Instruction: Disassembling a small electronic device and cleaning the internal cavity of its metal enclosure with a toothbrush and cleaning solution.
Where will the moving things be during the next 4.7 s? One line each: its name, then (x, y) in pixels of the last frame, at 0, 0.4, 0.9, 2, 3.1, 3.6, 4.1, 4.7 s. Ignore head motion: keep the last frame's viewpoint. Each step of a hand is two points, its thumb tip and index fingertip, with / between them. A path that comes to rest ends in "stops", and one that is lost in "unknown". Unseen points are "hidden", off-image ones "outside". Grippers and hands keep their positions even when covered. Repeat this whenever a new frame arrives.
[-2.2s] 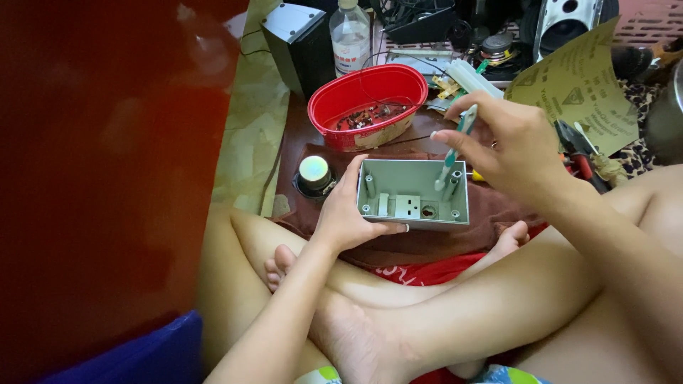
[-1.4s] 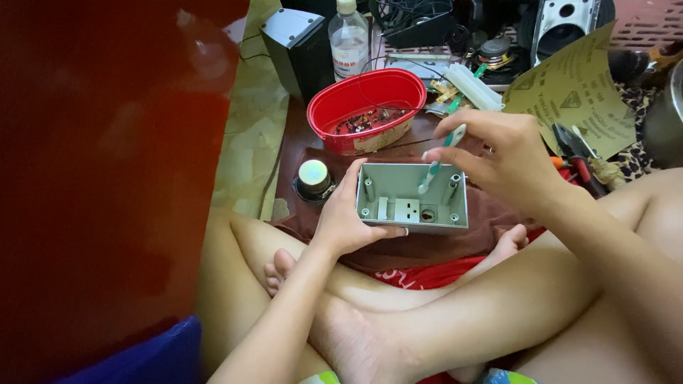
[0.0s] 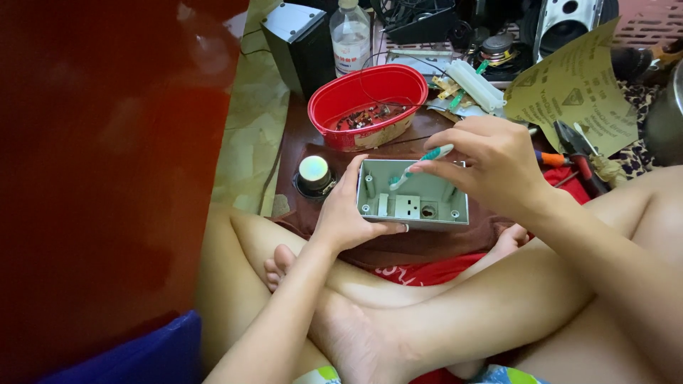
white and teal toothbrush: (419, 165) (418, 163) (414, 166) (414, 162) (414, 160) (411, 164) (406, 171) (407, 172)
right hand: (417, 164)/(433, 151) (419, 166)/(429, 150) (415, 168)/(424, 152) (417, 167)/(425, 150) (416, 163)/(425, 148) (411, 168)/(419, 153) (410, 180)/(415, 165) (409, 179)/(415, 166)

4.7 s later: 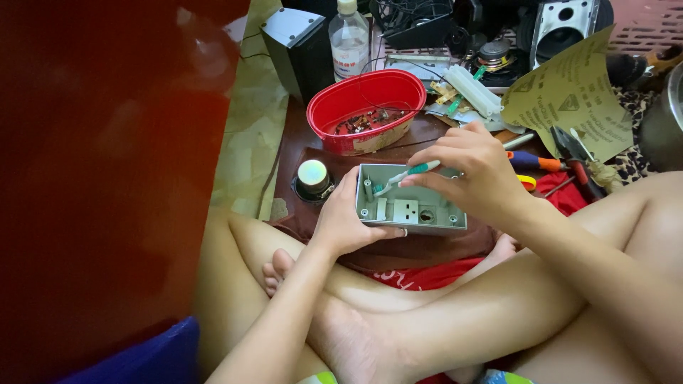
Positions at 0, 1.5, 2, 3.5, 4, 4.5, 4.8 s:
white and teal toothbrush: (406, 176) (411, 169) (420, 164) (414, 167) (421, 169) (417, 164) (411, 170)
right hand: (408, 182)/(414, 170) (413, 174)/(422, 163) (418, 161)/(428, 153) (416, 168)/(421, 156) (419, 160)/(429, 157) (419, 161)/(427, 151) (414, 173)/(417, 164)

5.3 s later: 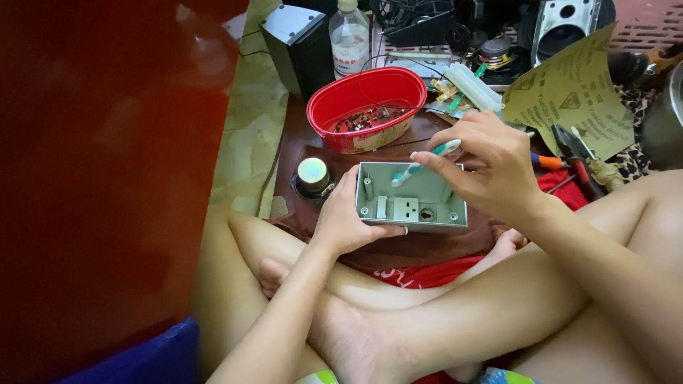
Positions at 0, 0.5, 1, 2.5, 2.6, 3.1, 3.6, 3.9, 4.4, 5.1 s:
white and teal toothbrush: (425, 162) (422, 171) (416, 162) (442, 165) (446, 160) (437, 159) (426, 166) (430, 162) (429, 165) (442, 161)
right hand: (423, 157)/(434, 152) (420, 164)/(428, 161) (418, 163)/(424, 155) (434, 151)/(448, 151) (438, 143)/(449, 144) (429, 150)/(441, 147) (421, 164)/(428, 153) (424, 156)/(437, 148) (422, 160)/(432, 151) (430, 150)/(440, 145)

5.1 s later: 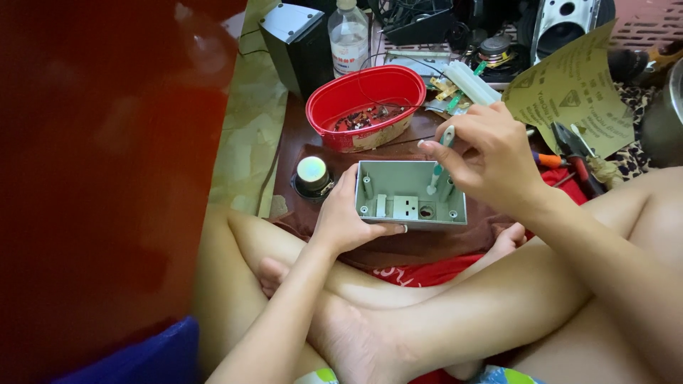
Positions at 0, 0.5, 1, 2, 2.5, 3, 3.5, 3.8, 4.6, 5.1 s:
white and teal toothbrush: (441, 160) (451, 154) (447, 160) (440, 165) (444, 162) (436, 155) (444, 159) (447, 146) (424, 164) (409, 167)
right hand: (430, 149)/(440, 143) (442, 135)/(451, 139) (436, 144)/(447, 145) (425, 152)/(436, 151) (429, 153)/(440, 156) (429, 145)/(432, 147) (431, 146)/(441, 154) (436, 129)/(442, 139) (419, 156)/(423, 160) (411, 168)/(407, 165)

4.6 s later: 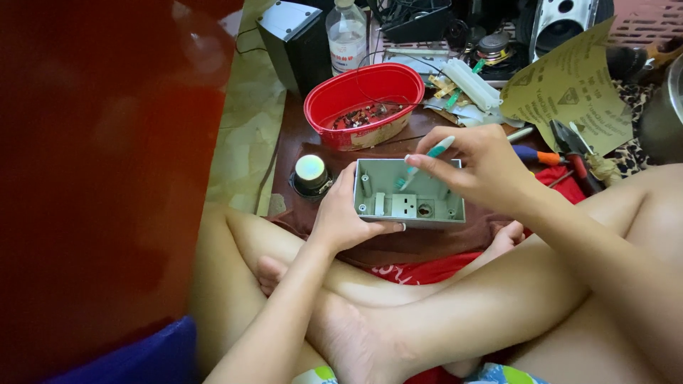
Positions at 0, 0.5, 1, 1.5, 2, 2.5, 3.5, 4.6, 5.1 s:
white and teal toothbrush: (423, 163) (407, 166) (407, 168) (406, 171) (410, 165) (405, 174) (410, 176) (410, 167) (414, 159)
right hand: (417, 155)/(422, 160) (409, 167)/(405, 165) (409, 167)/(405, 167) (406, 174)/(402, 170) (413, 166)/(407, 165) (409, 174)/(403, 174) (412, 183)/(409, 179) (410, 169)/(405, 163) (411, 159)/(409, 154)

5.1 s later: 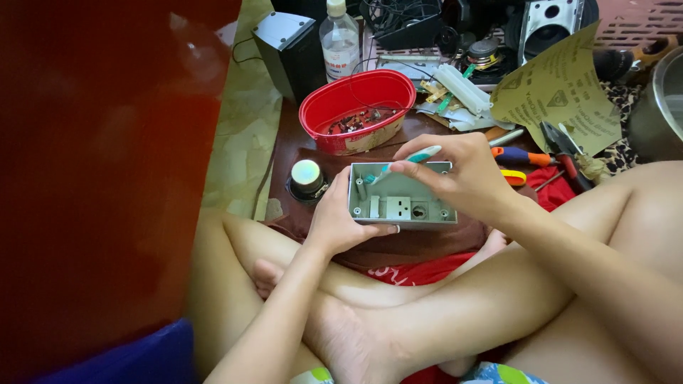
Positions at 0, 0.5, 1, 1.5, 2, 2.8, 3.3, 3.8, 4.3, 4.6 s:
white and teal toothbrush: (402, 164) (396, 171) (418, 156) (442, 142) (429, 168) (415, 169) (411, 161) (411, 159) (410, 165) (410, 165)
left hand: (398, 233)/(363, 168) (401, 238)/(366, 161) (397, 250)/(366, 161) (396, 239)/(365, 165) stops
right hand: (399, 165)/(397, 160) (393, 170)/(391, 165) (412, 144)/(419, 149) (458, 120)/(463, 125) (449, 139)/(456, 152) (424, 139)/(434, 137) (408, 133)/(418, 137) stops

